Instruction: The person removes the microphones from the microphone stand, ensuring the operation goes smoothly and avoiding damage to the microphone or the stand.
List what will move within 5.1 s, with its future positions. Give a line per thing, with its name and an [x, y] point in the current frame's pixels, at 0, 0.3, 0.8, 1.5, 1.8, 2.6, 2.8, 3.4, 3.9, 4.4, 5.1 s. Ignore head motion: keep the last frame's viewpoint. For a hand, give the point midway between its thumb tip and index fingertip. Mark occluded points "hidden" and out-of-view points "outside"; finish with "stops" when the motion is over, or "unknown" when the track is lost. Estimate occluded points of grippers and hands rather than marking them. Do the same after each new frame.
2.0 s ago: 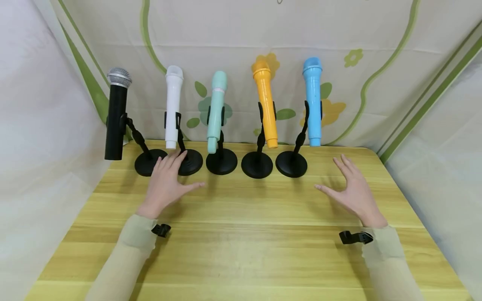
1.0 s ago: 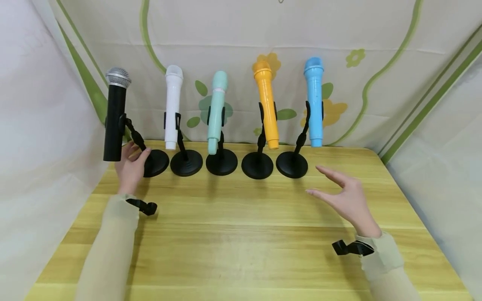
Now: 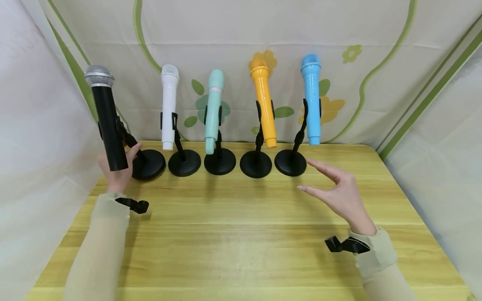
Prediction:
black microphone with silver mesh head: [108, 119] [108, 123] [129, 134] [195, 154] [215, 159] [262, 166] stops
black microphone stand with round base: [136, 148] [137, 151] [157, 162] [209, 184] [226, 191] [252, 197] stops
left hand: [132, 142] [134, 149] [153, 167] [205, 183] [223, 185] [257, 186] [258, 186] [257, 185] [259, 186] stops
right hand: [306, 175] [306, 174] [307, 173] [306, 168] [302, 166] [284, 169] [282, 169] [278, 166] [269, 161] [266, 162] [266, 158]

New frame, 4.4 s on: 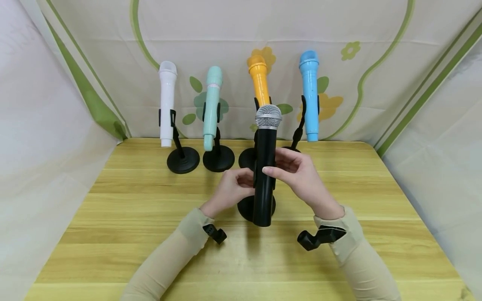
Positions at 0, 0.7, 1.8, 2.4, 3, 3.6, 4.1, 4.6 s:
black microphone with silver mesh head: [264, 164] [264, 163] [266, 155] [265, 155] [265, 154] [268, 143] [267, 139] [269, 135]
right hand: [265, 160] [265, 155] [269, 143] [269, 151] [266, 148] [269, 137] [269, 132] [270, 129]

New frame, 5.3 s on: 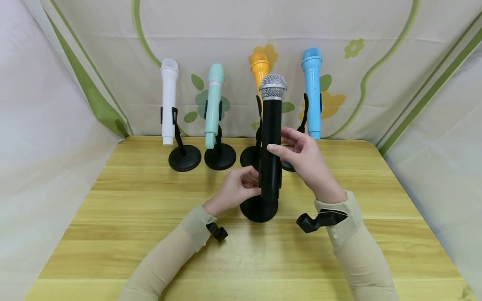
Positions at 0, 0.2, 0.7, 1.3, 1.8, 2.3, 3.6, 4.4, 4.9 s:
black microphone with silver mesh head: [271, 137] [271, 138] [272, 138] [271, 138] [273, 133] [274, 126] [275, 114] [274, 110] [273, 110]
right hand: [272, 137] [272, 143] [273, 147] [271, 146] [273, 139] [275, 133] [274, 121] [274, 115] [275, 113]

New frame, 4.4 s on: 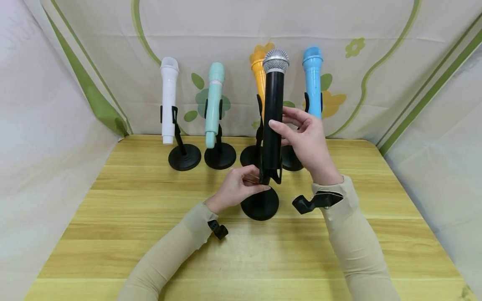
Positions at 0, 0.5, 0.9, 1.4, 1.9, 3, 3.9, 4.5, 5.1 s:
black microphone with silver mesh head: [274, 110] [273, 109] [275, 107] [273, 106] [272, 105] [271, 104] [282, 103] [294, 109] [321, 113]
right hand: [274, 114] [275, 112] [276, 111] [275, 109] [275, 109] [275, 108] [286, 105] [297, 114] [325, 120]

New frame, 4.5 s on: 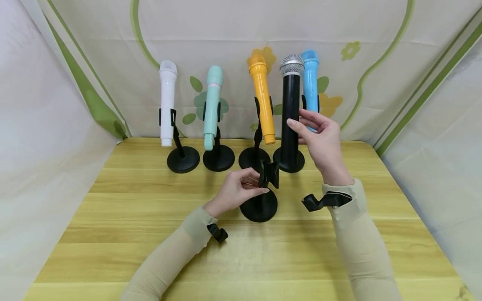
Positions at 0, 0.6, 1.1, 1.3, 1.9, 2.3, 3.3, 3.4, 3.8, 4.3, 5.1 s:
black microphone with silver mesh head: [291, 110] [318, 113] [340, 119] [345, 125] [353, 146] [356, 155] [364, 169] stops
right hand: [295, 115] [321, 120] [343, 127] [348, 132] [358, 148] [360, 157] [367, 167] [367, 167] [366, 168] [366, 168] [374, 161]

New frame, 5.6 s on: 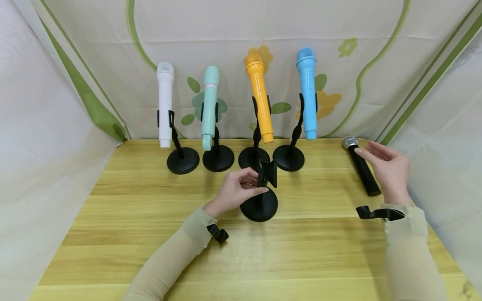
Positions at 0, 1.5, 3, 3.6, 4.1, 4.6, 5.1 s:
right hand: [367, 146] [279, 169] [267, 168] [267, 170] [267, 169] [266, 171] [266, 174]

